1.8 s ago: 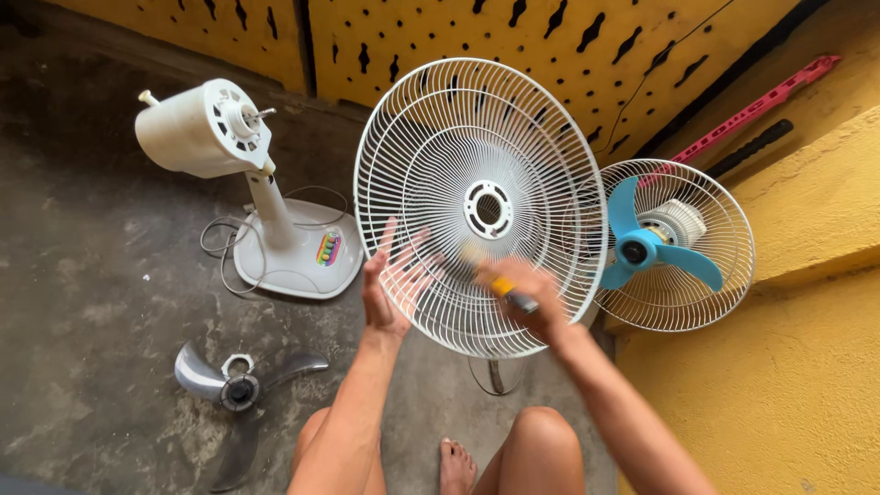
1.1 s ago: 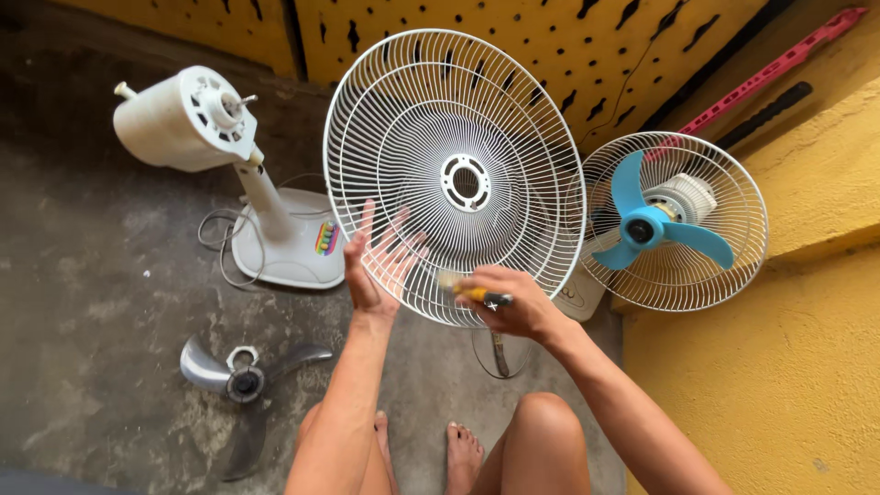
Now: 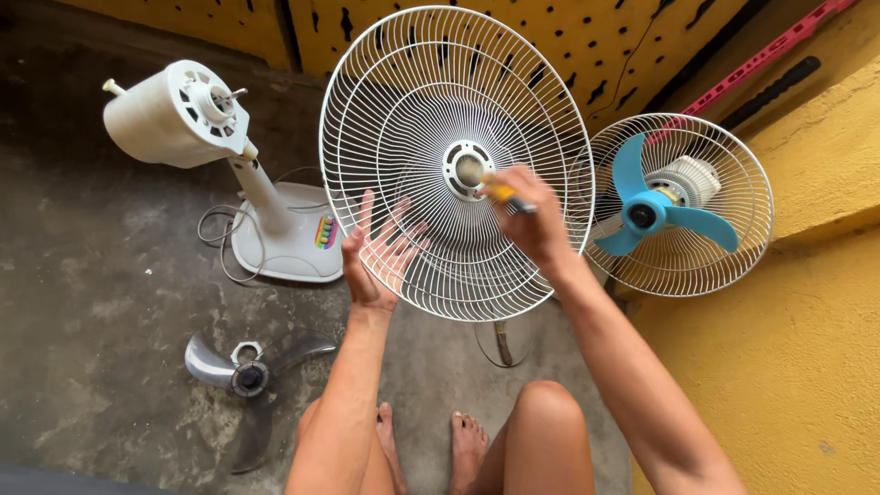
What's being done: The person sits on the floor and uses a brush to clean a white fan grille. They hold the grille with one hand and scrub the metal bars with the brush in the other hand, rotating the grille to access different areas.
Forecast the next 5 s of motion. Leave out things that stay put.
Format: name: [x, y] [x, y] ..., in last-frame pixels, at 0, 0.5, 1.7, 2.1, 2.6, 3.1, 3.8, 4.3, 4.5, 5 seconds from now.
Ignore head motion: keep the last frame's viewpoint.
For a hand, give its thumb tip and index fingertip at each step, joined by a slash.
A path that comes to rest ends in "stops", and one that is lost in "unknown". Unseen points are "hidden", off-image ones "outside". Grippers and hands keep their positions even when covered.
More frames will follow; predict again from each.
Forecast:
white wire fan grille: [463, 168] [450, 161] [450, 156] [442, 157] [442, 154] [440, 157] [440, 163] [449, 182] [438, 201] [454, 188]
yellow-handled paintbrush: [500, 193] [463, 256] [509, 240] [464, 242] [470, 251] [520, 242] [554, 230] [581, 244] [559, 244] [466, 232]
left hand: [357, 230]/[367, 191] [363, 234]/[357, 190] [365, 236]/[356, 188] [356, 233]/[350, 189] [352, 234]/[351, 190] [353, 236]/[348, 190] [346, 233]/[347, 190] [348, 237]/[349, 200] [395, 261]/[362, 226] [366, 243]/[362, 205]
right hand: [484, 200]/[482, 183] [454, 258]/[452, 256] [481, 249]/[485, 256] [440, 251]/[438, 235] [463, 253]/[462, 255] [506, 249]/[512, 242] [539, 242]/[542, 238] [561, 239]/[556, 245] [536, 244]/[541, 252] [445, 248]/[446, 243]

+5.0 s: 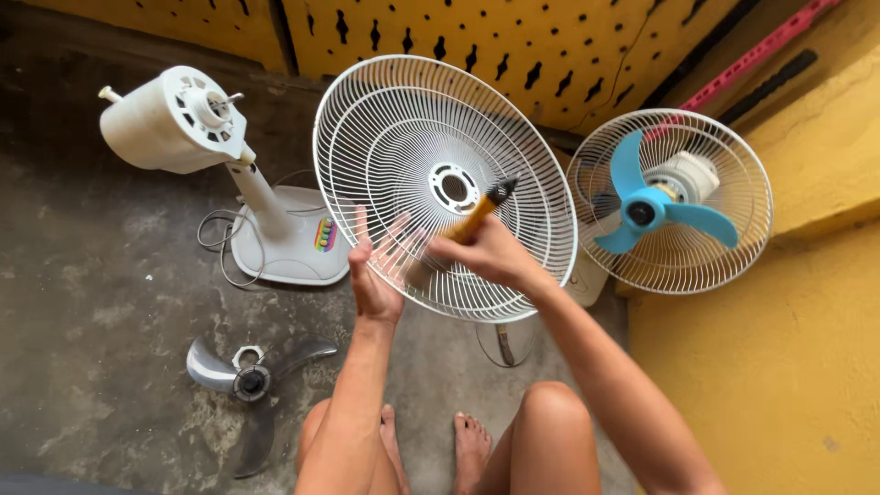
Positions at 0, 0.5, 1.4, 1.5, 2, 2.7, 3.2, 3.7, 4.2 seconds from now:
yellow-handled paintbrush: [462, 232] [471, 267] [484, 258] [490, 239] [514, 248] [540, 246] [482, 246] [510, 248] [543, 230]
left hand: [362, 243]/[360, 206] [361, 240]/[353, 207] [351, 237]/[358, 206] [348, 238]/[362, 205] [336, 236]/[346, 202] [351, 236]/[357, 195] [354, 234]/[358, 199] [349, 236]/[356, 199] [339, 236]/[356, 197]
right hand: [441, 248]/[442, 243] [457, 276]/[463, 266] [464, 271]/[465, 268] [478, 240]/[477, 240] [487, 243]/[487, 235] [524, 260]/[535, 252] [466, 264]/[461, 251] [481, 247]/[475, 238] [522, 222]/[520, 212]

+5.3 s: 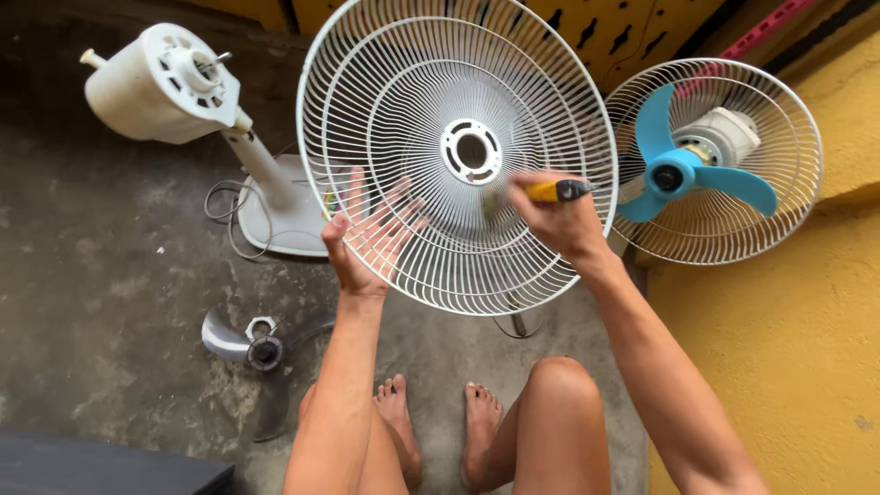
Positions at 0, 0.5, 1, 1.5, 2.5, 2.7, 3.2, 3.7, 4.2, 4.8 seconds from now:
white wire fan grille: [465, 151] [458, 161] [454, 161] [477, 131] [464, 141] [455, 150] [445, 130] [441, 130] [452, 117] [444, 155]
yellow-handled paintbrush: [538, 194] [498, 220] [479, 209] [538, 118] [475, 135] [465, 135] [459, 142] [445, 171] [481, 190] [533, 155]
left hand: [343, 216]/[357, 168] [346, 214]/[357, 172] [358, 216]/[359, 176] [387, 168]/[377, 137] [373, 183]/[365, 159] [363, 201]/[356, 171] [361, 205]/[345, 160] [346, 201]/[340, 153] [348, 202]/[341, 145] [287, 185]/[331, 158]
right hand: [508, 192]/[507, 181] [484, 234]/[474, 214] [462, 232]/[458, 214] [513, 137]/[516, 116] [455, 158]/[457, 149] [449, 158]/[451, 150] [443, 160]/[443, 144] [426, 200]/[424, 185] [463, 206]/[456, 193] [521, 174]/[515, 156]

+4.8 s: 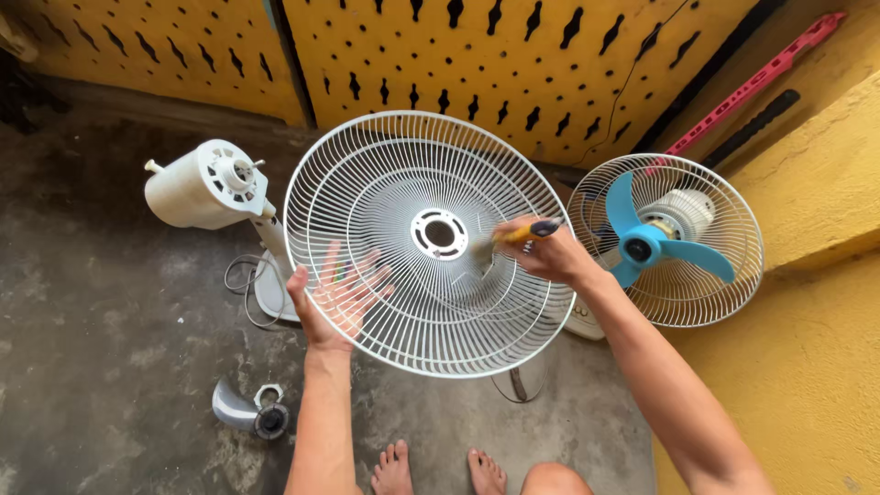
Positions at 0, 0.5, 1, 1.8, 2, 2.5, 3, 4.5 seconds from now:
white wire fan grille: [436, 238] [447, 219] [435, 210] [441, 199] [438, 200] [435, 206] [445, 215] [456, 224]
yellow-handled paintbrush: [514, 237] [585, 233] [568, 222] [475, 195] [457, 247] [448, 264] [472, 221] [502, 248]
left hand: [300, 269]/[339, 241] [277, 271]/[331, 227] [362, 269]/[357, 249] [345, 265]/[360, 243] [343, 264]/[352, 241] [350, 263]/[355, 239] [362, 264]/[364, 242] [351, 259]/[367, 236]
right hand: [504, 252]/[498, 237] [575, 225]/[562, 229] [537, 217]/[543, 198] [458, 210]/[457, 199] [451, 256]/[441, 244] [437, 268]/[428, 259] [452, 241]/[442, 228] [477, 250]/[469, 232]

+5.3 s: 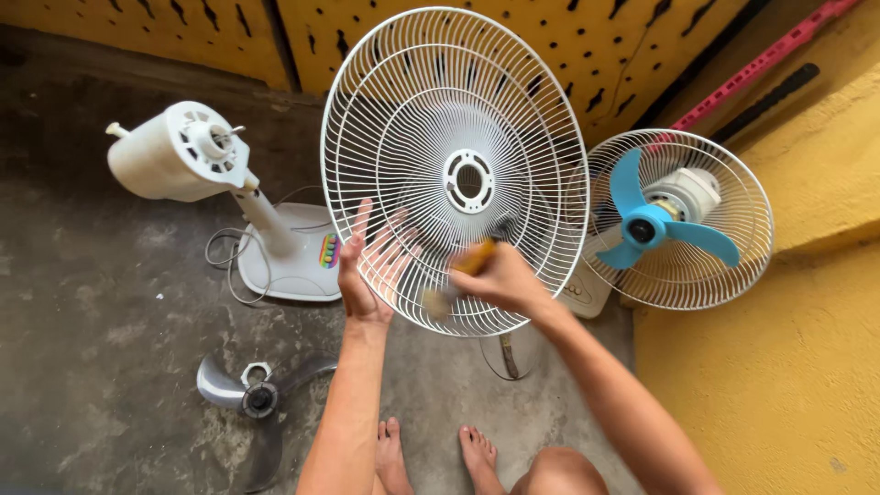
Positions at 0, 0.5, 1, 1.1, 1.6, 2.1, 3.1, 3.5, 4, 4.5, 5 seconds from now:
white wire fan grille: [463, 177] [455, 186] [449, 194] [453, 199] [447, 173] [451, 181] [460, 178] [460, 181] [458, 187] [462, 182] [433, 171]
yellow-handled paintbrush: [470, 264] [476, 278] [591, 236] [596, 246] [597, 249] [536, 225] [484, 205] [485, 199] [477, 197] [448, 285] [515, 260]
left hand: [355, 237]/[367, 202] [351, 239]/[360, 206] [338, 237]/[353, 210] [339, 237]/[357, 211] [356, 235]/[344, 211] [351, 244]/[345, 211] [363, 245]/[353, 208] [365, 248]/[353, 210] [349, 240]/[352, 210] [312, 248]/[346, 205] [336, 247]/[332, 205]
right hand: [452, 276]/[453, 271] [459, 299]/[456, 285] [574, 227]/[569, 231] [583, 229]/[573, 233] [585, 233]/[570, 233] [507, 229]/[512, 213] [464, 205]/[466, 198] [463, 199]/[460, 196] [446, 192]/[451, 173] [429, 310]/[417, 298] [501, 271]/[509, 274]

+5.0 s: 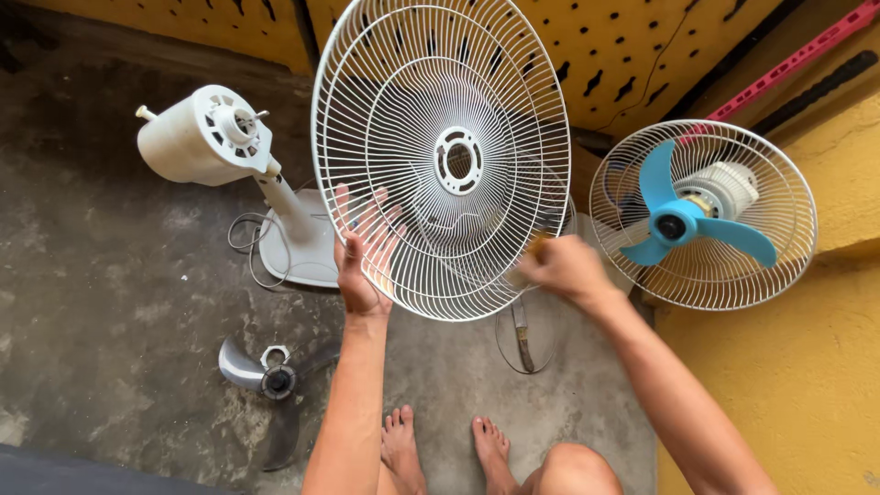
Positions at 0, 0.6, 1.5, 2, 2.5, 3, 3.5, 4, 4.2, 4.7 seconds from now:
white wire fan grille: [451, 158] [462, 162] [463, 167] [468, 179] [464, 186] [464, 190] [458, 206] [485, 212] [487, 201] [478, 160]
yellow-handled paintbrush: [533, 252] [512, 251] [493, 251] [528, 209] [529, 247] [540, 218] [553, 278] [496, 231] [497, 207] [481, 143]
left hand: [350, 236]/[347, 191] [342, 227]/[348, 190] [346, 227]/[350, 196] [345, 231]/[351, 195] [344, 229]/[348, 196] [350, 229]/[352, 192] [347, 232]/[349, 199] [349, 223]/[368, 193] [323, 224]/[349, 195] [388, 234]/[389, 201]
right hand: [519, 262]/[527, 265] [488, 257]/[488, 243] [471, 243]/[455, 232] [513, 214]/[506, 196] [507, 237]/[495, 232] [516, 222]/[514, 210] [528, 299]/[515, 285] [485, 246]/[493, 242] [480, 219]/[488, 230] [467, 135]/[464, 164]

